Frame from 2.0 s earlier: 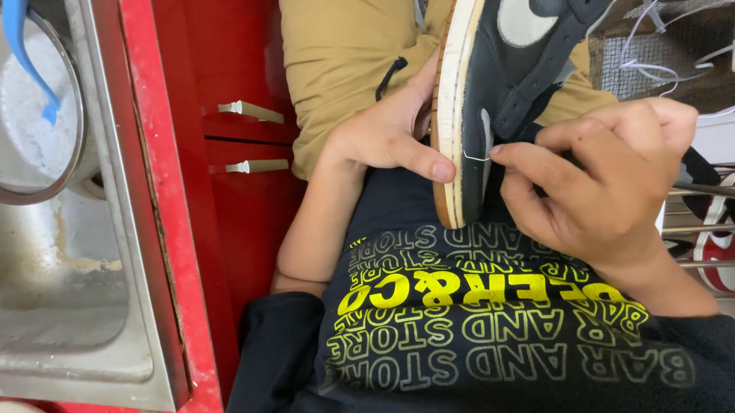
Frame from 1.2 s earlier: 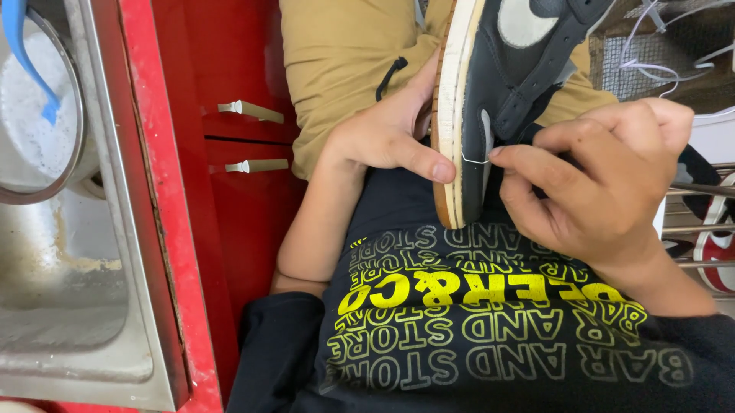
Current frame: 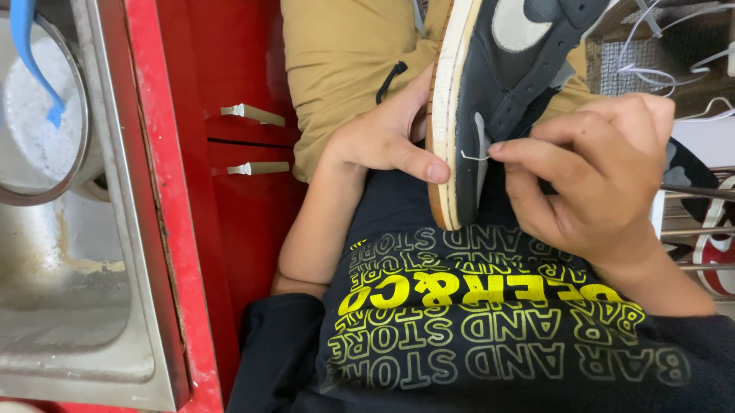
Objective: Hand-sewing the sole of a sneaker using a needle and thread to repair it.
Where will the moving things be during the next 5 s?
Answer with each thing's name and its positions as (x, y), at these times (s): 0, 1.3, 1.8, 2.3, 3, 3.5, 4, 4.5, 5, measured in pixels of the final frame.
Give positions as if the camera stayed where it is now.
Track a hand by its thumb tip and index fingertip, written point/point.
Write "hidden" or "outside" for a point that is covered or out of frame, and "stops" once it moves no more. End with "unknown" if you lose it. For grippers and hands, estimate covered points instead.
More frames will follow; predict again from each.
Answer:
black and grey sneaker: (500, 83) (569, 124) (609, 118) (611, 114) (605, 113) (587, 115) (583, 124) (602, 116) (599, 109)
thin metal hooked pick tool: (488, 157) hidden hidden hidden hidden (583, 115) (580, 141) (549, 152) (541, 141)
left hand: (446, 176)/(487, 72) (495, 122)/(486, 118) (524, 102)/(496, 128) (545, 94)/(526, 93) (538, 103)/(543, 85) (534, 103)/(536, 81) (491, 153)/(524, 99) (503, 155)/(525, 100) (505, 143)/(512, 92)
right hand: (520, 138)/(498, 148) (523, 118)/(534, 88) (567, 107)/(586, 80) (574, 103)/(597, 73) (575, 98)/(595, 77) (549, 109)/(569, 83) (536, 136)/(561, 107) (564, 153)/(556, 145) (569, 141)/(551, 138)

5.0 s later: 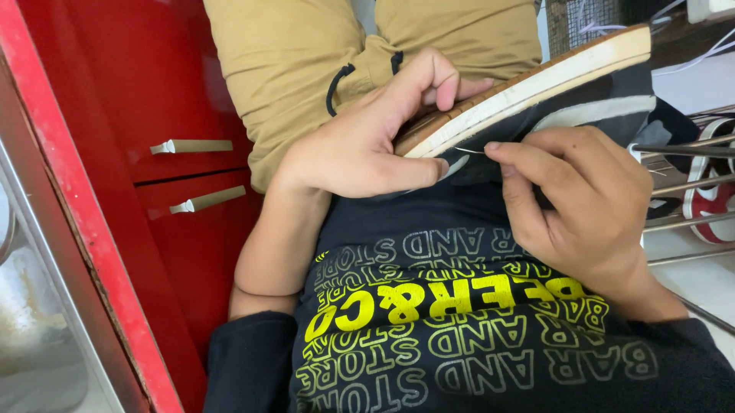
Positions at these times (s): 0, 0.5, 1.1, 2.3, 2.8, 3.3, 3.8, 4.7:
thin metal hooked pick tool: (482, 153) (479, 152) (473, 155) (540, 147) (478, 143) (468, 152) stops
right hand: (511, 149)/(492, 149) (506, 149)/(489, 148) (506, 150)/(481, 150) (513, 136)/(482, 141) (508, 134)/(488, 138) (504, 142)/(478, 148) stops

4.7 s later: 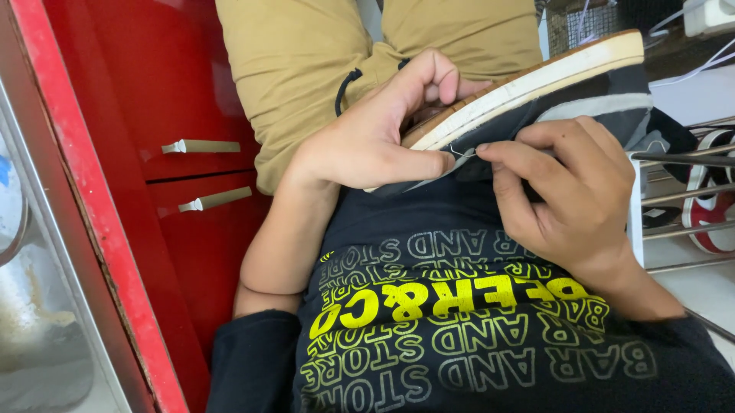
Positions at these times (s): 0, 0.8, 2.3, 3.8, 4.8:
black and grey sneaker: (528, 115) (524, 116) (492, 105) (443, 64) (433, 69)
thin metal hooked pick tool: (473, 155) (500, 144) (463, 177) (407, 159) (427, 155)
left hand: (449, 160)/(441, 105) (468, 140)/(448, 104) (439, 104)/(467, 79) (354, 59)/(401, 74) (361, 58)/(409, 80)
right hand: (506, 147)/(485, 149) (519, 139)/(511, 137) (433, 183)/(428, 158) (407, 165)/(398, 143) (419, 148)/(388, 166)

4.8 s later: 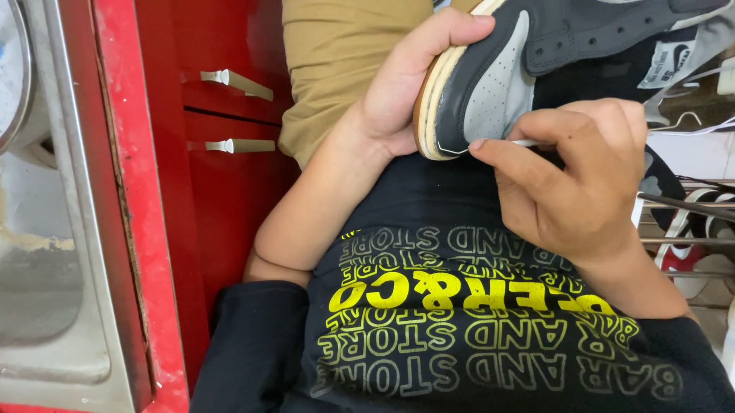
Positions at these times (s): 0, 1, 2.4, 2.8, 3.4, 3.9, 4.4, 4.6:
thin metal hooked pick tool: (523, 142) (516, 135) (519, 136) (524, 129) (526, 139) (522, 132) (561, 135) (528, 141)
right hand: (512, 134)/(476, 145) (509, 130)/(468, 136) (518, 134)/(471, 136) (525, 125)/(478, 126) (512, 133)/(476, 140) (513, 128)/(474, 132) (533, 127)/(496, 126) (511, 137)/(478, 142)

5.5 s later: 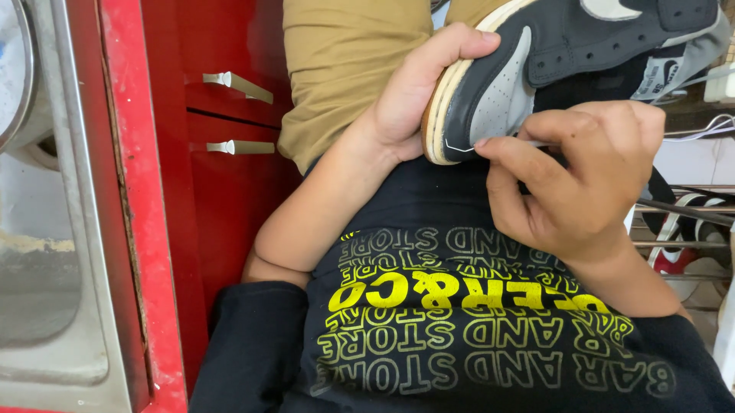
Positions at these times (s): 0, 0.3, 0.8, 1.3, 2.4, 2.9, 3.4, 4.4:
black and grey sneaker: (565, 62) (566, 62) (567, 64) (568, 63) (582, 32) stops
thin metal hooked pick tool: (534, 143) (529, 141) (537, 141) (531, 142) (512, 107) (504, 100) (499, 103) (505, 104)
left hand: (490, 38)/(528, 71) (493, 41)/(527, 72) (496, 42)/(526, 73) (495, 39)/(523, 72) (467, 7)/(489, 2) (426, 84)/(432, 72) (424, 76)/(423, 81) (409, 58)/(373, 94)
right hand: (513, 141)/(483, 144) (511, 137)/(479, 141) (516, 137)/(484, 138) (509, 138)/(481, 141) (463, 113)/(501, 76) stops

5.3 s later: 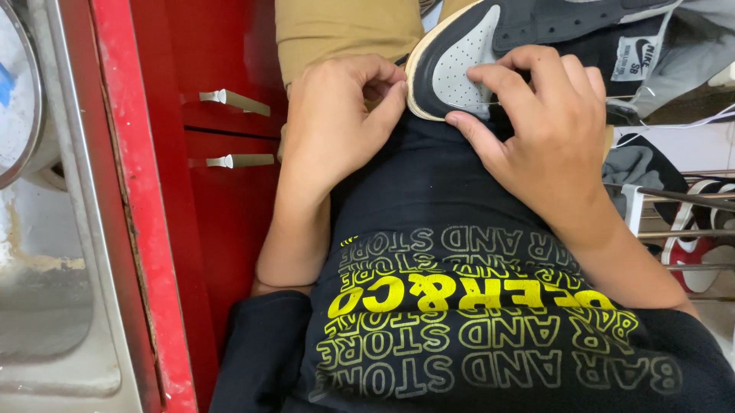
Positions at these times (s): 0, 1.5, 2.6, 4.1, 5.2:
black and grey sneaker: (563, 32) (561, 34) (563, 30) (565, 29) (300, 190)
thin metal hooked pick tool: (489, 104) (491, 103) (494, 99) (495, 99) (406, 331)
left hand: (399, 86)/(407, 90) (398, 71)/(415, 67) (409, 82)/(416, 70) (395, 51)/(416, 45) (228, 355)/(229, 90)
right hand: (451, 112)/(480, 73) (452, 112)/(479, 75) (453, 109)/(483, 74) (453, 111)/(481, 74) (319, 295)/(325, 268)

